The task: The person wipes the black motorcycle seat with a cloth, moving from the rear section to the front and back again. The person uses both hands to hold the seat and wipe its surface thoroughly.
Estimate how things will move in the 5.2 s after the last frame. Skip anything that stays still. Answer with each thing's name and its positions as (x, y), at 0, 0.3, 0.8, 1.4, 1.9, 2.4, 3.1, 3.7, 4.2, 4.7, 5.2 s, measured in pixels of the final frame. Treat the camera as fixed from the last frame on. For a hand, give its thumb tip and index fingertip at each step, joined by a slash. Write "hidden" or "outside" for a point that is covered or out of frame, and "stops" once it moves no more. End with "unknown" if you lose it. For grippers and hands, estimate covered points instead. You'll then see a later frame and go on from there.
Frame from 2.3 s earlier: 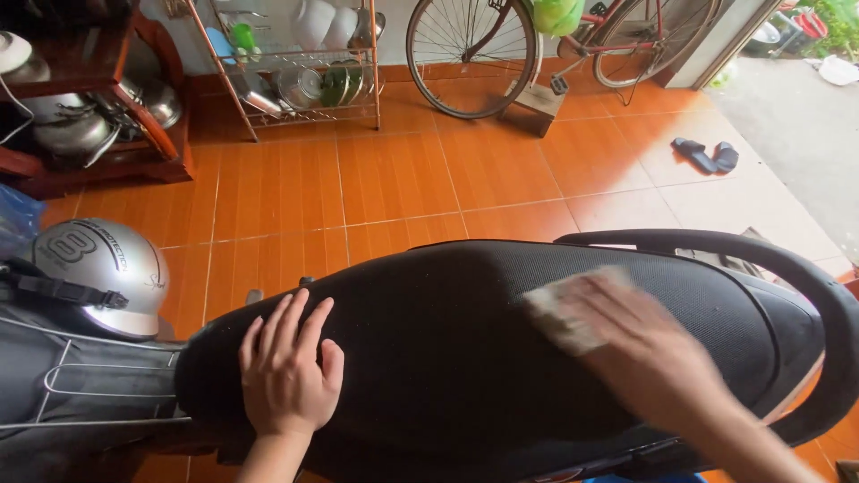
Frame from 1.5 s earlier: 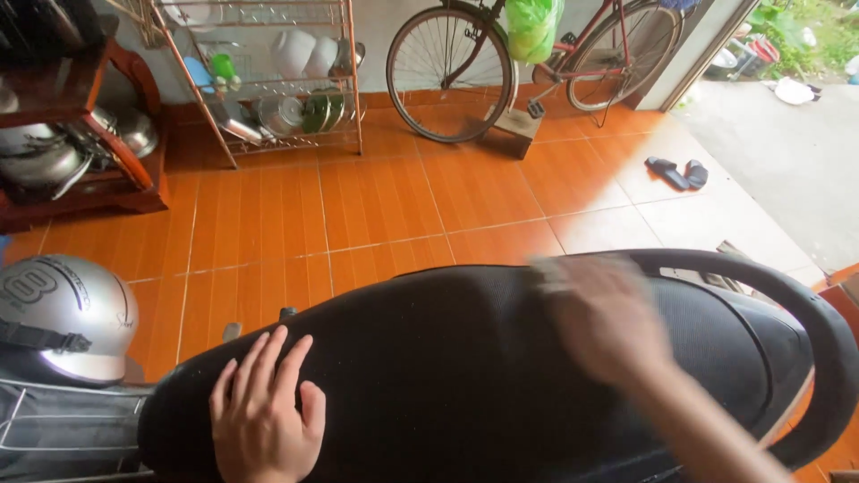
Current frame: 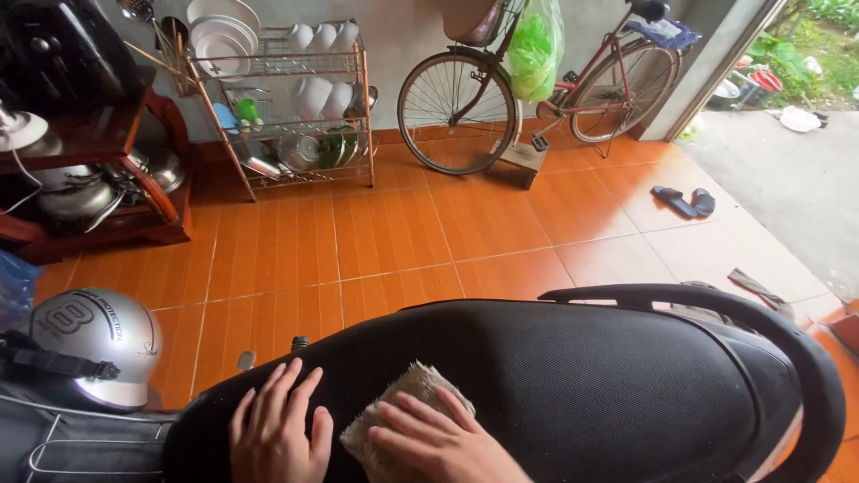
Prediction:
beige cleaning cloth: (407, 423) (412, 428) (423, 421) (284, 428) (351, 432) (454, 407) (410, 398) (364, 433) (368, 416) (410, 420) (445, 424)
left hand: (317, 411)/(318, 373) (484, 465)/(453, 395) (471, 431)/(468, 387) (338, 424)/(309, 376) (393, 454)/(390, 404) (492, 404)/(486, 373) (364, 354)/(389, 371) (428, 463)/(397, 403) (367, 404)/(354, 392) unknown
right hand: (428, 452)/(397, 419) (567, 411)/(571, 355) (567, 411)/(571, 353) (566, 409)/(572, 351) (552, 397)/(565, 345) (560, 398)/(567, 342) (562, 397)/(566, 345) stops

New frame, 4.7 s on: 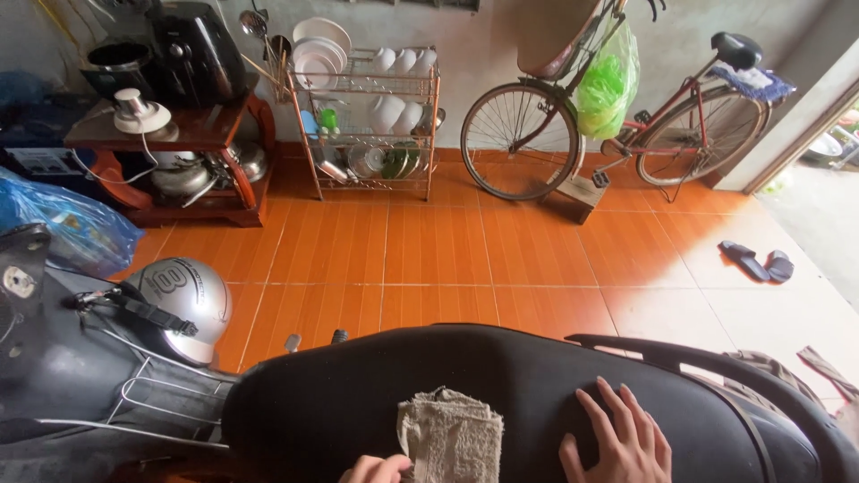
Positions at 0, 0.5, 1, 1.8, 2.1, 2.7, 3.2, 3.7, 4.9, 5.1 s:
beige cleaning cloth: (419, 424) (450, 434) (454, 434) (423, 339) (434, 428) (412, 367) (387, 411) (465, 442) (360, 381) (280, 393)
right hand: (568, 433)/(577, 387) (568, 433)/(576, 387) (570, 435)/(577, 389) (572, 438)/(579, 390) (570, 439)/(579, 391) (627, 436)/(635, 383) (626, 434)/(635, 379) stops

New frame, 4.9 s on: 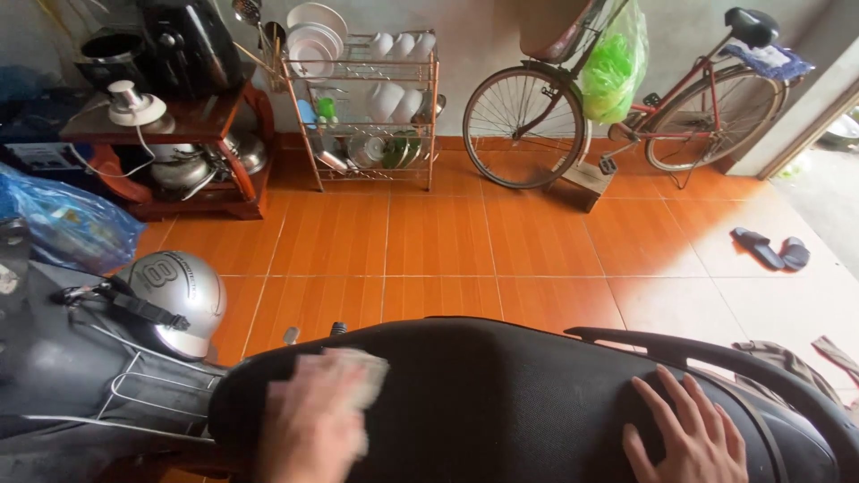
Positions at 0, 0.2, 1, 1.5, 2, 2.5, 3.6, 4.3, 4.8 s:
beige cleaning cloth: (346, 378) (265, 391) (485, 355) (457, 400) (430, 425) (391, 392) (371, 385) (451, 410) (391, 437)
left hand: (348, 418)/(370, 371) (307, 408)/(284, 377) (478, 374)/(488, 333) (465, 439)/(469, 385) (452, 452)/(442, 404) (404, 427)/(393, 381) (374, 432)/(392, 387) (439, 452)/(452, 398) (319, 417)/(335, 393)
right hand: (628, 428)/(638, 376) (625, 425)/(635, 374) (627, 434)/(634, 378) (623, 431)/(631, 377) (595, 440)/(596, 381) (584, 446)/(587, 382) (589, 446)/(590, 384) stops

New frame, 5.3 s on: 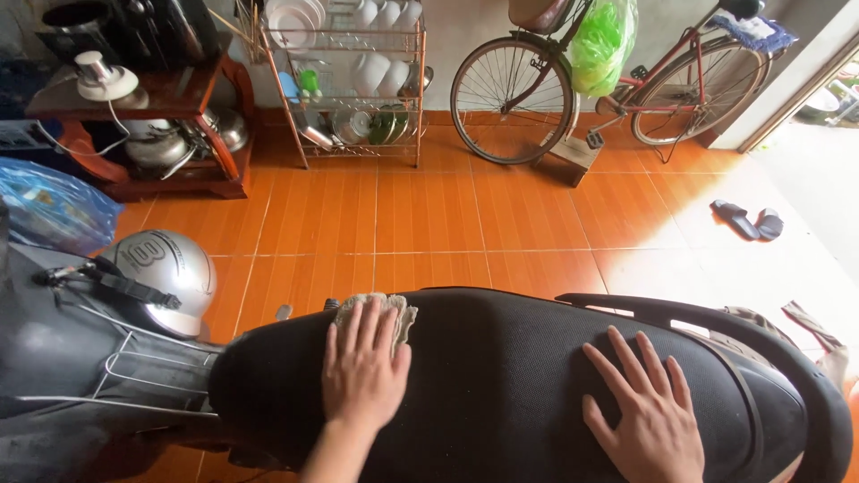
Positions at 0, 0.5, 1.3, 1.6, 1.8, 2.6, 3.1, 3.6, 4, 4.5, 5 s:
beige cleaning cloth: (376, 322) (442, 341) (438, 408) (494, 378) (409, 355) (433, 422) (415, 381) (413, 338) (376, 380) (333, 377) (416, 345)
left hand: (412, 357)/(401, 317) (467, 377)/(459, 333) (454, 428)/(450, 386) (492, 401)/(492, 352) (410, 398)/(427, 345) (426, 455)/(442, 401) (420, 403)/(426, 370) (427, 375)/(432, 331) (369, 416)/(387, 367) (327, 415)/(348, 373) (417, 380)/(431, 342)

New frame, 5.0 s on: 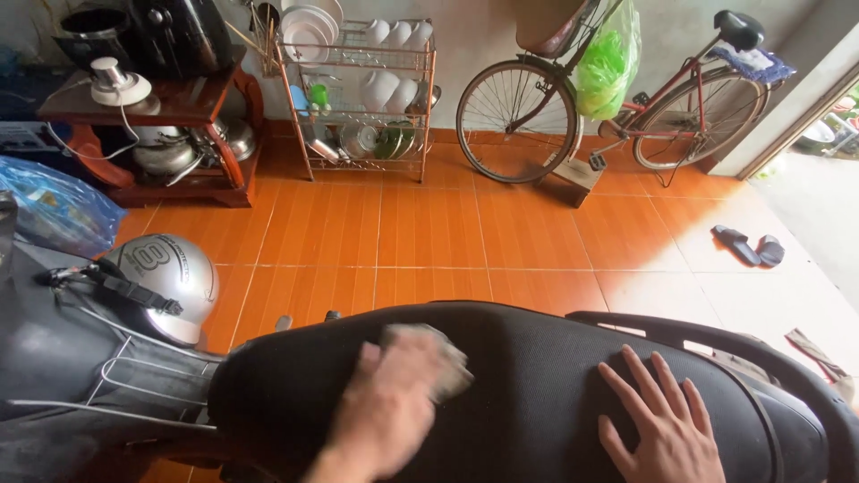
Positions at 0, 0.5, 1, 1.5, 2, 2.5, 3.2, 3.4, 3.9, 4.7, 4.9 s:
beige cleaning cloth: (427, 360) (356, 336) (399, 380) (428, 403) (376, 334) (499, 346) (563, 348) (588, 426) (509, 358) (652, 409) (695, 372)
left hand: (427, 397)/(442, 357) (365, 364)/(380, 328) (400, 421)/(417, 377) (427, 435)/(434, 401) (429, 366)/(411, 325) (540, 389)/(527, 343) (383, 394)/(385, 349) stops
right hand: (600, 422)/(602, 362) (602, 424)/(604, 365) (601, 422)/(602, 364) (600, 424)/(602, 365) (602, 423)/(603, 364) (605, 418)/(610, 363) (525, 397)/(525, 342) outside/(577, 407) (492, 407)/(489, 346) (644, 463)/(630, 394) (643, 404)/(651, 350)

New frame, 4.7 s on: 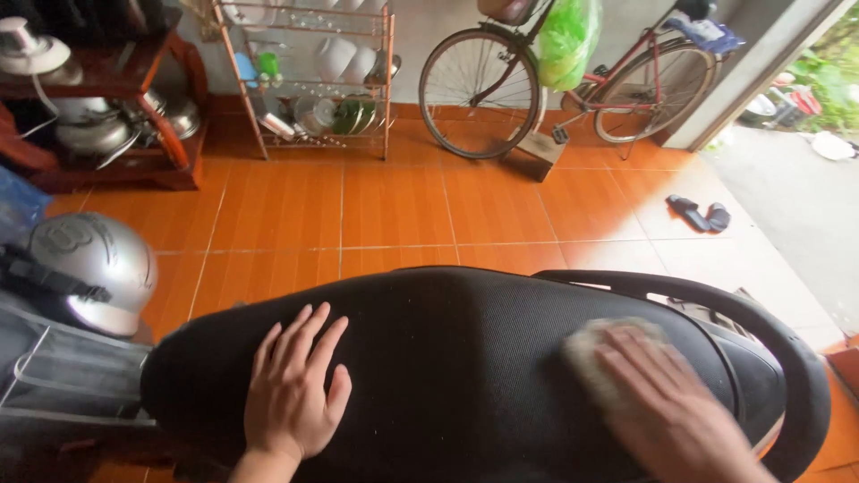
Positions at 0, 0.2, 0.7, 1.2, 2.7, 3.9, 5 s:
beige cleaning cloth: (617, 360) (658, 321) (619, 337) (429, 303) (502, 410) (329, 382) (437, 308)
left hand: (340, 367)/(344, 320) (338, 368)/(341, 320) (335, 370)/(339, 322) (335, 369)/(341, 321) (327, 372)/(336, 325) (358, 374)/(347, 357) (458, 324)/(457, 303)
right hand: (611, 414)/(596, 346) (608, 356)/(616, 303) (598, 388)/(596, 326) (408, 349)/(402, 299) (512, 460)/(487, 418) (552, 378)/(552, 328) (555, 383)/(553, 332)

